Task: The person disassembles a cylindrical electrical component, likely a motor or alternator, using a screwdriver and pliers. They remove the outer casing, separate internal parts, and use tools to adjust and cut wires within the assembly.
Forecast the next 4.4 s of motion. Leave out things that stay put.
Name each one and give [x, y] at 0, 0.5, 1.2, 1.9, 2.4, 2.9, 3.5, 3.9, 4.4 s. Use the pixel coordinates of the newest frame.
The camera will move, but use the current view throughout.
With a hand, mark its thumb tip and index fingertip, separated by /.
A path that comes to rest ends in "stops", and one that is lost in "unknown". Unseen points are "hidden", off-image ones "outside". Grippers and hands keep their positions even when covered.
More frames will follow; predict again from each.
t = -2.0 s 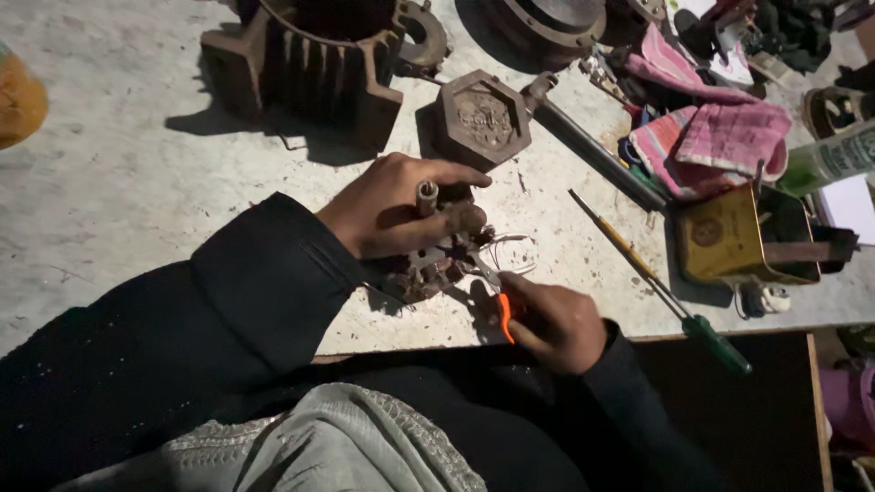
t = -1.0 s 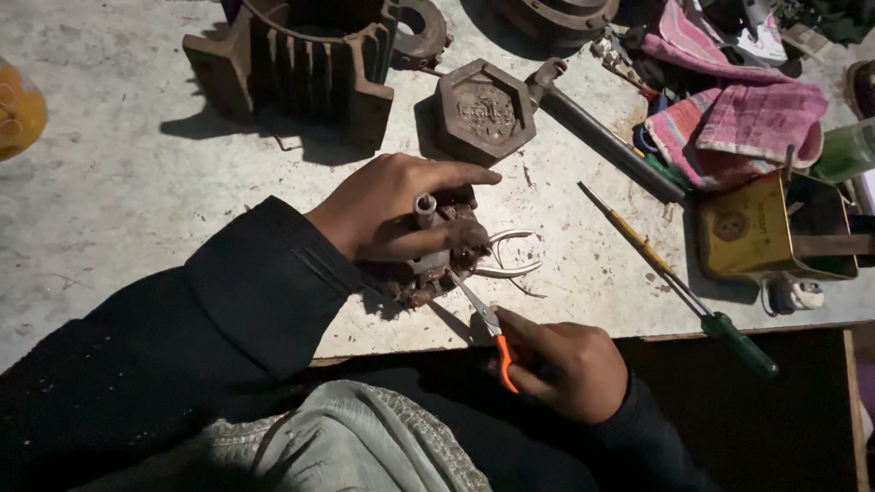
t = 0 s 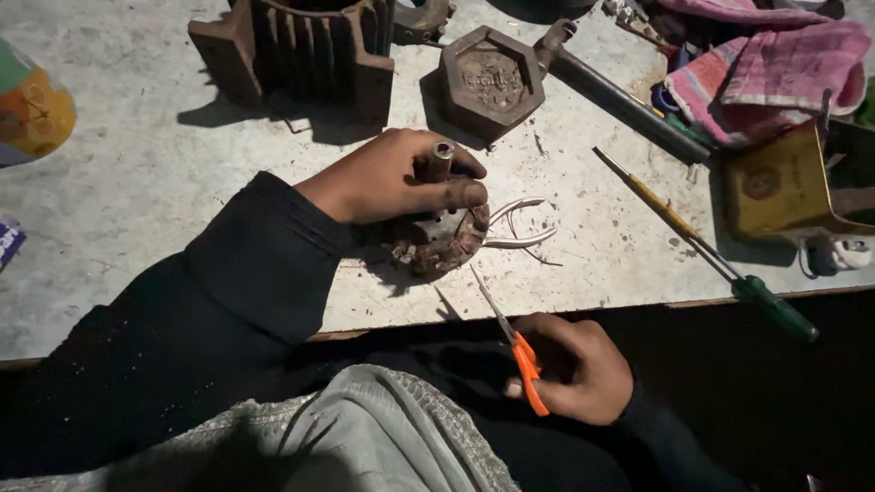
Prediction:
motor stator with copper windings and metal shaft: [437, 232] [438, 234] [447, 235] [449, 231] [458, 227] [453, 215] [447, 229] stops
orange-handled scissors: [515, 342] [512, 331] [502, 306] [608, 246] [603, 216] stops
left hand: [475, 204]/[472, 178] [477, 211]/[483, 177] [483, 193]/[489, 188] [488, 209]/[491, 162] [494, 215]/[492, 146] [446, 264]/[468, 146] [476, 205]/[467, 185] [473, 199]/[458, 179] [481, 197]/[477, 178]
right hand: [515, 391]/[510, 333] [534, 376]/[529, 311] [506, 347]/[517, 295] [599, 267]/[636, 248] [606, 247]/[613, 231] [477, 290]/[481, 233] [470, 279]/[477, 257] [489, 258]/[487, 229] [490, 269]/[489, 244]

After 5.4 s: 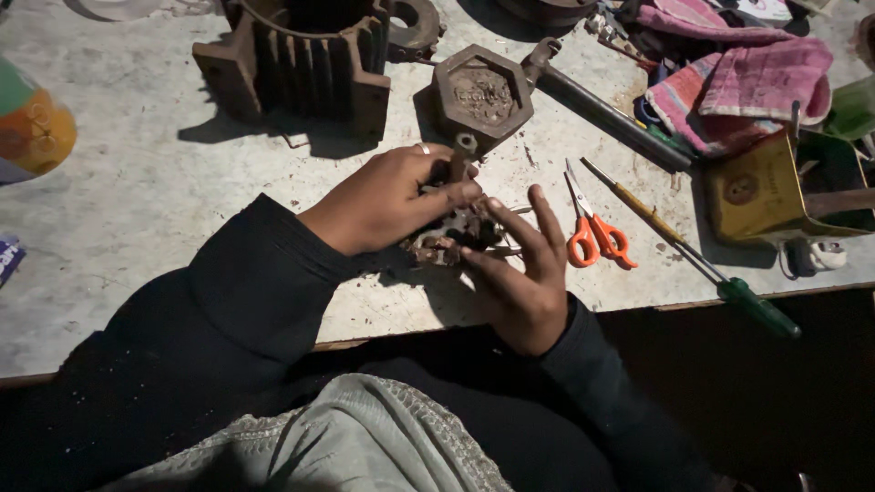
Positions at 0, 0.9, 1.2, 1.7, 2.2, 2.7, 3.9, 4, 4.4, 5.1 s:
motor stator with copper windings and metal shaft: [453, 227] [440, 193] [456, 200] [459, 221] [450, 188] [444, 185] [474, 203] [475, 209] [503, 217] [468, 210]
silver metal pliers: [509, 246] [509, 246] [509, 246] [509, 246] [509, 261] [619, 263] [508, 263] [515, 263] [488, 290] [475, 299]
left hand: [476, 191]/[469, 187] [423, 117]/[442, 169] [451, 143]/[465, 166] [481, 183]/[474, 158] [445, 126]/[462, 154] [422, 114]/[479, 144] [463, 156]/[481, 133] [463, 175]/[479, 159] [504, 183]/[525, 170] [467, 172]/[488, 154]
right hand: [470, 269]/[469, 256] [530, 282]/[537, 253] [638, 269]/[650, 243] [686, 314]/[702, 277] [529, 276]/[514, 244] [590, 279]/[582, 270] [539, 275]/[536, 266] [550, 273]/[546, 266] [552, 279]/[564, 261] [571, 296]/[526, 287]

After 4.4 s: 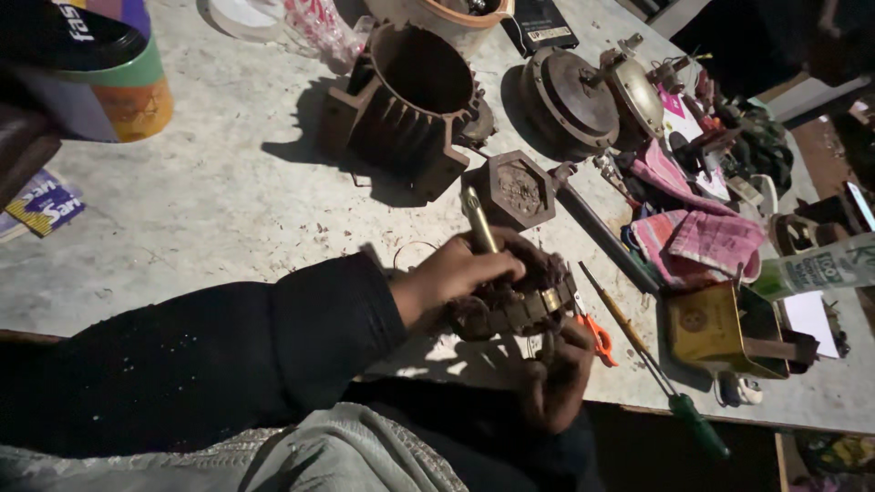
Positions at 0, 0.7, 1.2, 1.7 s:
motor stator with copper windings and metal shaft: [509, 292] [499, 279] [490, 278] [482, 262]
silver metal pliers: [539, 344] [536, 345] [518, 354] [528, 326]
left hand: [518, 264]/[535, 259] [507, 249]/[528, 240] [496, 250]/[521, 249] [485, 233]/[499, 233]
right hand: [541, 355]/[551, 342] [558, 372]/[516, 357] [537, 392]/[497, 365] [512, 361]/[510, 340]

